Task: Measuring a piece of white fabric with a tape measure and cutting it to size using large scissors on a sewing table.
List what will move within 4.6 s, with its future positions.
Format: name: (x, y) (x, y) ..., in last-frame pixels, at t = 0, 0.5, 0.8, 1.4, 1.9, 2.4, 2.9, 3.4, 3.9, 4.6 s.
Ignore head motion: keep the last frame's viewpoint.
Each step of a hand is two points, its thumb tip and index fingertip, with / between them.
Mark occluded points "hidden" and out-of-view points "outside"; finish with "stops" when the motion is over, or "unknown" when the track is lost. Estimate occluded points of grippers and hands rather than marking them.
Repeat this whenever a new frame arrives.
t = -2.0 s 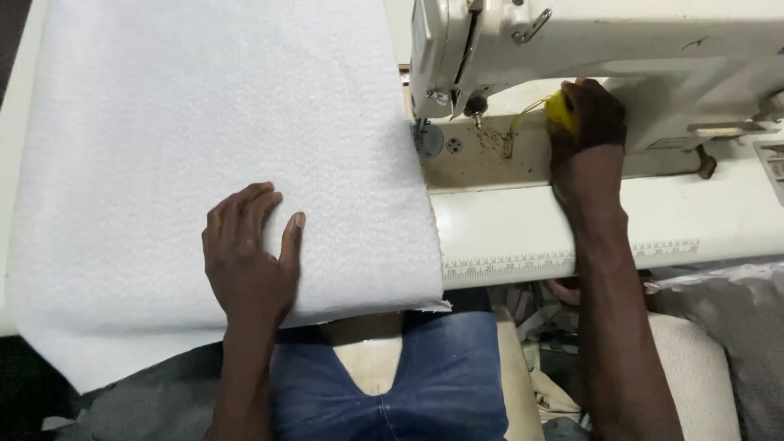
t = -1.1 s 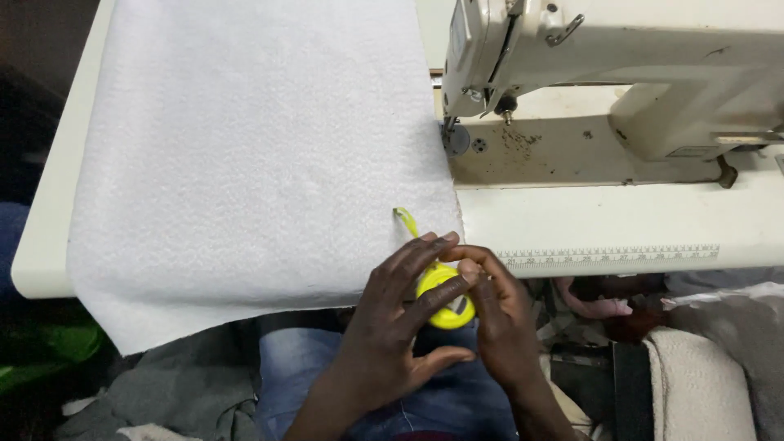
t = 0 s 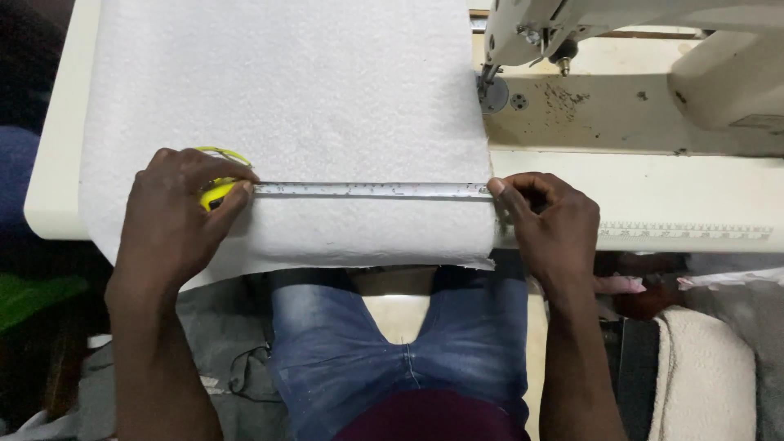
yellow tape measure: (218, 194) (226, 187) (225, 184) (175, 180) (5, 193) (12, 195) (23, 198) (17, 196) (13, 197) (23, 188)
large black scissors: hidden hidden hidden hidden hidden hidden hidden (224, 54) (224, 54) (197, 70)
left hand: (247, 189)/(254, 184) (258, 183)/(261, 171) (256, 181)/(262, 172) (218, 183)/(218, 172) (68, 187)/(54, 179) (67, 188)/(72, 179) (67, 202)/(81, 194) (58, 196)/(75, 187) (64, 186)/(73, 182) (66, 177)/(81, 177)
right hand: (492, 183)/(500, 189) (496, 178)/(514, 172) (432, 180)/(437, 169) (363, 199)/(354, 185) (362, 197)/(350, 188) (445, 184)/(441, 172) (505, 184)/(507, 182) (499, 184)/(505, 182) (501, 178)/(506, 177) (210, 79)/(206, 77)

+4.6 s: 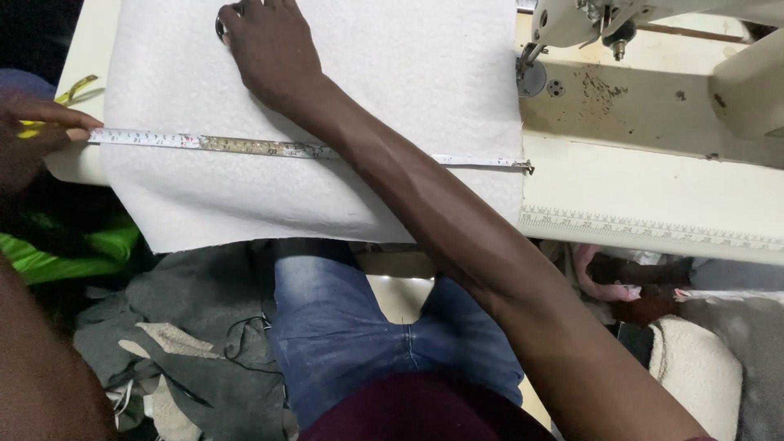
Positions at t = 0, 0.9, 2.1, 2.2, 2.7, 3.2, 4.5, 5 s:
large black scissors: (225, 22) (342, 75) (567, 223) (569, 220) (559, 189) (578, 192) (505, 119) (482, 111)
right hand: (237, 34)/(233, 31) (384, 169)/(350, 135) (510, 251)/(537, 261) (515, 249)/(547, 257) (511, 229)/(545, 234) (526, 237)/(556, 243) (501, 184)/(532, 160) (487, 181)/(514, 146)

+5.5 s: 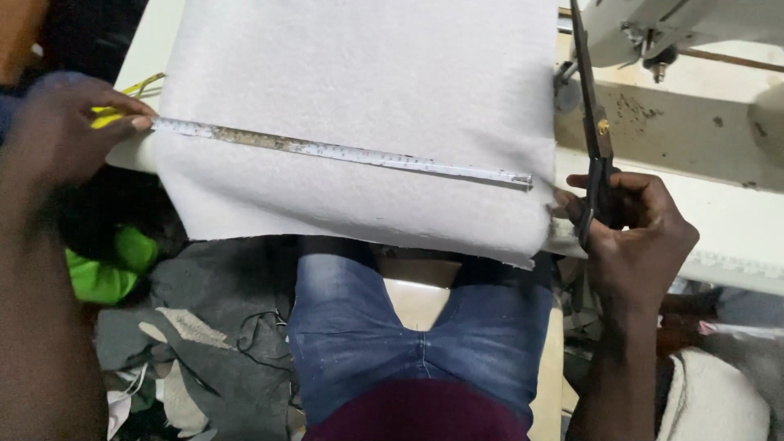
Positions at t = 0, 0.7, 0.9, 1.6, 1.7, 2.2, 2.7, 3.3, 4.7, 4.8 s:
yellow tape measure: (107, 118) (109, 122) (105, 129) (107, 132) (108, 138) (118, 161) (112, 158) (118, 173) (141, 220) (137, 219)
large black scissors: (599, 132) outside outside outside outside (564, 191) (611, 277) (583, 264) (574, 282) (574, 287)
white fabric piece: (361, 116) (356, 105) (352, 104) (343, 84) (341, 84) (354, 73) stops
left hand: (147, 120)/(142, 115) (146, 125)/(148, 120) (145, 128)/(150, 122) (142, 129)/(142, 123) (144, 130)/(145, 124) (152, 156)/(156, 154) (154, 159)/(149, 153) (156, 173)/(162, 172) (186, 224)/(177, 229) (180, 222)/(173, 224)
right hand: (567, 197)/(605, 181) (400, 10)/outside (388, 9)/outside outside outside (530, 270)/(568, 236) (600, 338)/(603, 343) (578, 340)/(575, 326) (569, 347)/(578, 354) (577, 355)/(585, 360)

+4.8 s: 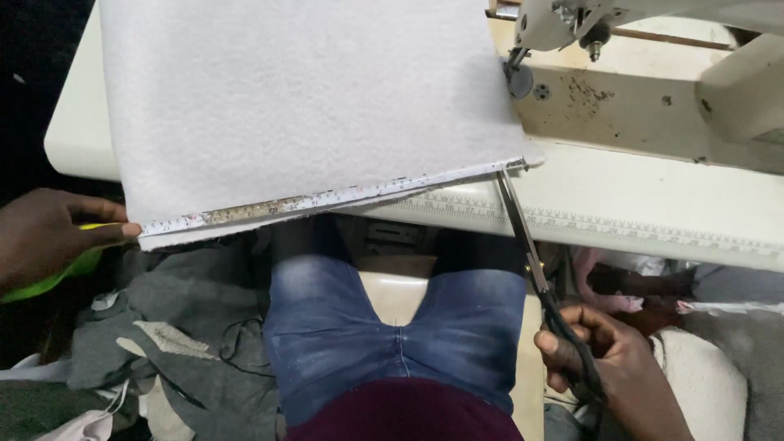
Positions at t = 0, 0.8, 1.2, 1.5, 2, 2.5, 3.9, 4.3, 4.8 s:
yellow tape measure: (93, 229) (80, 236) (76, 238) (72, 237) (72, 241) (71, 241) (371, 165) (497, 143) (628, 120)
large black scissors: (534, 269) (571, 269) (572, 259) (567, 248) (554, 235) (549, 228) (552, 228) (553, 230) (537, 231)
white fabric piece: (306, 92) (306, 92) (306, 92) (306, 92) (306, 92) (306, 92) (306, 92) (306, 92) (306, 70)
left hand: (139, 230)/(133, 232) (130, 232)/(134, 232) (126, 237)/(129, 231) (123, 235)/(123, 231) (121, 239)/(121, 232) (123, 237)/(124, 232) (445, 149)/(420, 147) (737, 130)/(722, 102) (491, 105)/(469, 67)
right hand: (539, 336)/(548, 340) (589, 322)/(587, 343) (596, 312)/(583, 336) (595, 299)/(599, 334) (573, 293)/(583, 320) (564, 285)/(581, 309) (558, 284)/(581, 314) (555, 285)/(573, 305) (542, 285)/(562, 315)

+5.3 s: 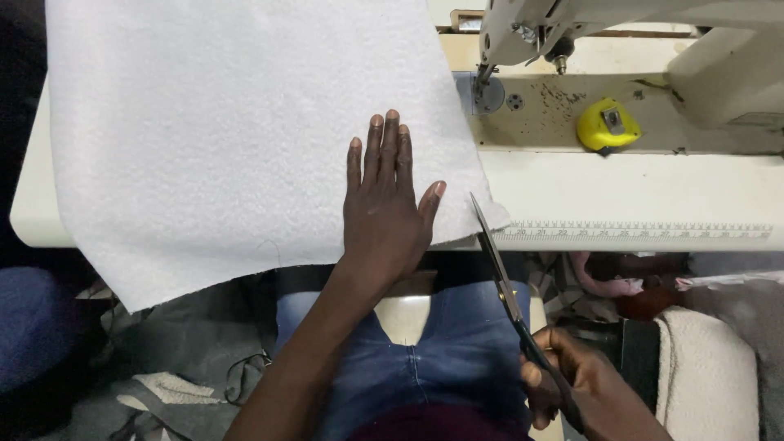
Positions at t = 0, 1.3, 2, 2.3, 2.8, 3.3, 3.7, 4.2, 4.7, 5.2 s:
large black scissors: (507, 294) (495, 296) (487, 275) (487, 279) (482, 260) (480, 255) (478, 266) (477, 258) (477, 257) (471, 232)
white fabric piece: (257, 129) (267, 155) (271, 156) (272, 154) (269, 149) (279, 158) (276, 158) (282, 161) (280, 147) (284, 136)
left hand: (440, 181)/(403, 125) (438, 194)/(405, 135) (439, 195)/(405, 137) (440, 200)/(406, 140) (431, 147)/(410, 93) (433, 148)/(409, 93) (437, 168)/(414, 111) (437, 173)/(416, 119) (440, 175)/(421, 118) (442, 173)/(422, 118)
right hand: (519, 361)/(526, 368) (500, 371)/(513, 378) (489, 346)/(499, 356) (487, 346)/(509, 362) (487, 322)/(493, 338) (478, 315)/(503, 335) (476, 330)/(488, 338) (472, 326)/(493, 334) (476, 317)/(489, 333) (469, 289)/(487, 308)

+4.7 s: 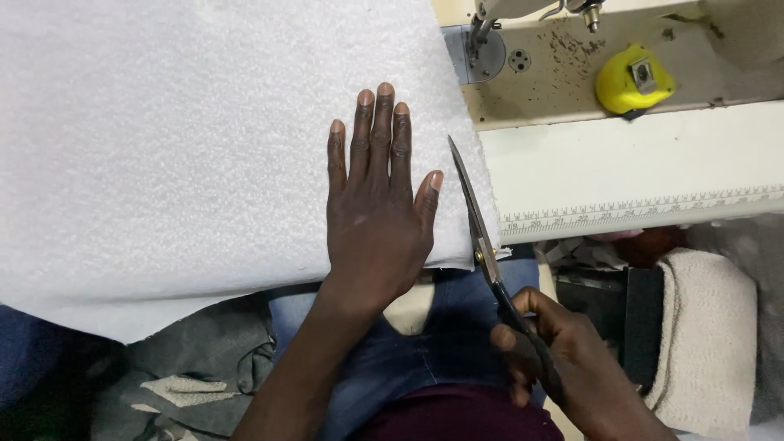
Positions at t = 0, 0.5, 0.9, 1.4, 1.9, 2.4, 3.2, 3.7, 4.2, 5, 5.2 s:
large black scissors: (485, 255) (478, 229) (480, 230) (474, 216) (473, 223) (473, 251) (473, 249) (473, 247) (470, 243) (471, 234) (471, 237)
white fabric piece: (239, 145) (250, 121) (256, 130) (241, 134) (241, 130) (225, 143) (251, 149) stops
left hand: (437, 172)/(406, 103) (439, 170)/(408, 101) (441, 170)/(408, 100) (441, 184)/(409, 114) (441, 189)/(412, 118) (404, 141)/(376, 72) (417, 162)/(384, 90) (418, 179)/(387, 105) (418, 181)/(386, 109) (422, 200)/(392, 127) (422, 201)/(391, 128)
right hand: (491, 327)/(506, 340) (481, 299)/(502, 317) (479, 297)/(517, 318) (482, 283)/(500, 309) (473, 291)/(501, 308) (470, 322)/(492, 336) (468, 323)/(489, 342) (472, 322)/(487, 335) (461, 315)/(488, 335) (471, 303)/(485, 326) (468, 307)/(490, 325)

